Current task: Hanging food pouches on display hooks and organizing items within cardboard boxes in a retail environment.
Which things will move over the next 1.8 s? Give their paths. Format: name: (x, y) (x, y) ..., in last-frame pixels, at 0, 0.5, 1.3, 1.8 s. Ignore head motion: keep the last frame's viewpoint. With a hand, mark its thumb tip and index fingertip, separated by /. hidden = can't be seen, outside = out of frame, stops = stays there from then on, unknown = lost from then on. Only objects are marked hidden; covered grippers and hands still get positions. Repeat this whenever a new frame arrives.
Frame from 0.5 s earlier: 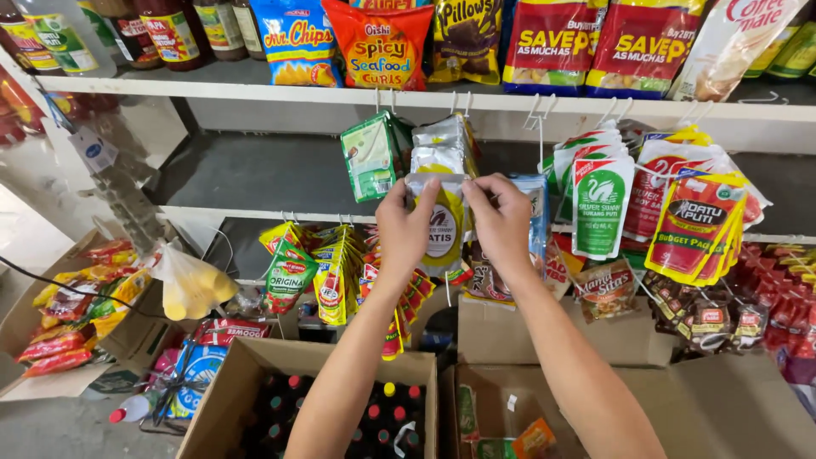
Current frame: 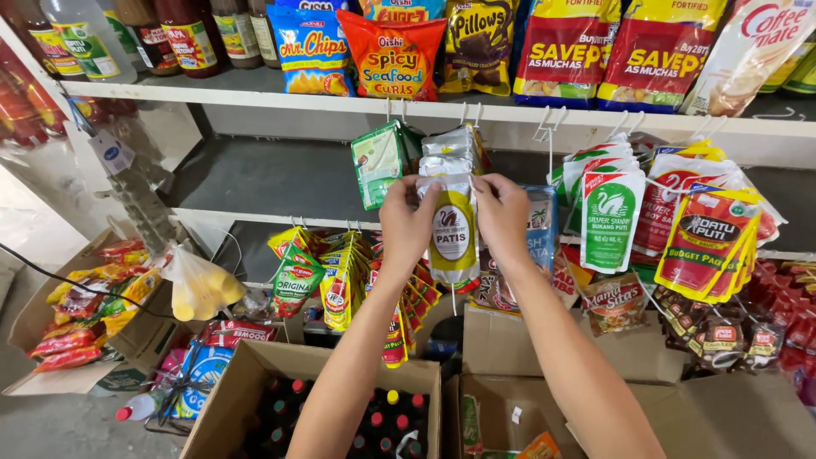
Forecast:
silver and yellow Patis pouch: (451, 229) (458, 218) (470, 242) (470, 242)
left hand: (435, 184)/(423, 181) (391, 177)/(421, 163) (441, 288)/(440, 251) (496, 452)/(491, 423)
right hand: (475, 177)/(473, 180) (480, 164)/(485, 167) (499, 297)/(507, 283) (527, 446)/(529, 423)

